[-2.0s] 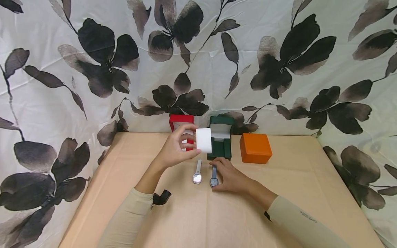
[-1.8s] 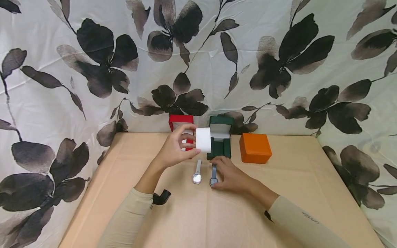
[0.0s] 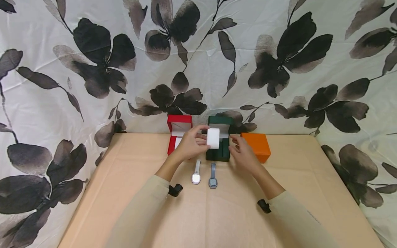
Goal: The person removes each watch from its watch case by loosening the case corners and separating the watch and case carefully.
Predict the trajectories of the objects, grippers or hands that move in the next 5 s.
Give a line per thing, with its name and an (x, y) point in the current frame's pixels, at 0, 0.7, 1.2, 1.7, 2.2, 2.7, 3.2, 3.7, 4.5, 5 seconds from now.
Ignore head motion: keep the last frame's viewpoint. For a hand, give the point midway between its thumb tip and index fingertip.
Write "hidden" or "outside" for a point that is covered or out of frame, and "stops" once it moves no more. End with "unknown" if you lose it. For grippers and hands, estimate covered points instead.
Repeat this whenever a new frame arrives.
white watch cushion: (213, 138) (216, 140) (218, 142) (219, 143) (219, 143) (218, 146) stops
left hand: (215, 138) (218, 139) (221, 140) (222, 141) (221, 142) (221, 145) (222, 146) (221, 146) stops

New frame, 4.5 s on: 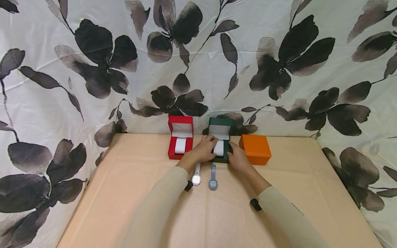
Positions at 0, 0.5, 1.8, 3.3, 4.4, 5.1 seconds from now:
left hand: (223, 146) (222, 144) (242, 156) (251, 159) stops
right hand: (233, 146) (234, 142) (258, 141) (264, 149) (265, 148) (265, 146)

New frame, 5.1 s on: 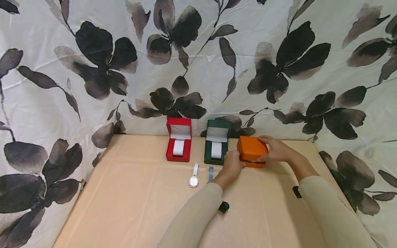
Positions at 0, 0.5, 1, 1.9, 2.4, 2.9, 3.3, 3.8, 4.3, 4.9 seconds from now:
left hand: (248, 162) (249, 163) (248, 163) (248, 162) (247, 163) (247, 163) (248, 162) (248, 160) (249, 156) (254, 151)
right hand: (262, 148) (262, 146) (263, 142) (262, 135) (263, 130) (264, 130) (264, 132) (269, 132) (270, 137) (270, 146)

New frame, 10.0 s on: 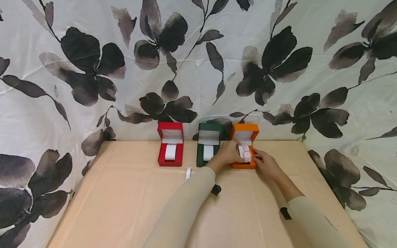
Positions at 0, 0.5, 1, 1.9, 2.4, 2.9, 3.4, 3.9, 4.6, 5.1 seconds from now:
pink watch: (247, 155) (248, 153) (246, 152) (236, 149) (227, 155) (217, 158) (208, 160) (205, 160) stops
white watch cushion: (243, 153) (244, 150) (242, 149) (232, 145) (222, 150) (212, 153) (203, 155) (201, 154) stops
left hand: (249, 154) (249, 152) (247, 150) (238, 146) (228, 150) (217, 153) (208, 156) (205, 155) stops
right hand: (258, 154) (258, 154) (260, 154) (245, 146) (235, 151) (224, 156) (214, 157) (210, 156) (207, 155) (205, 155)

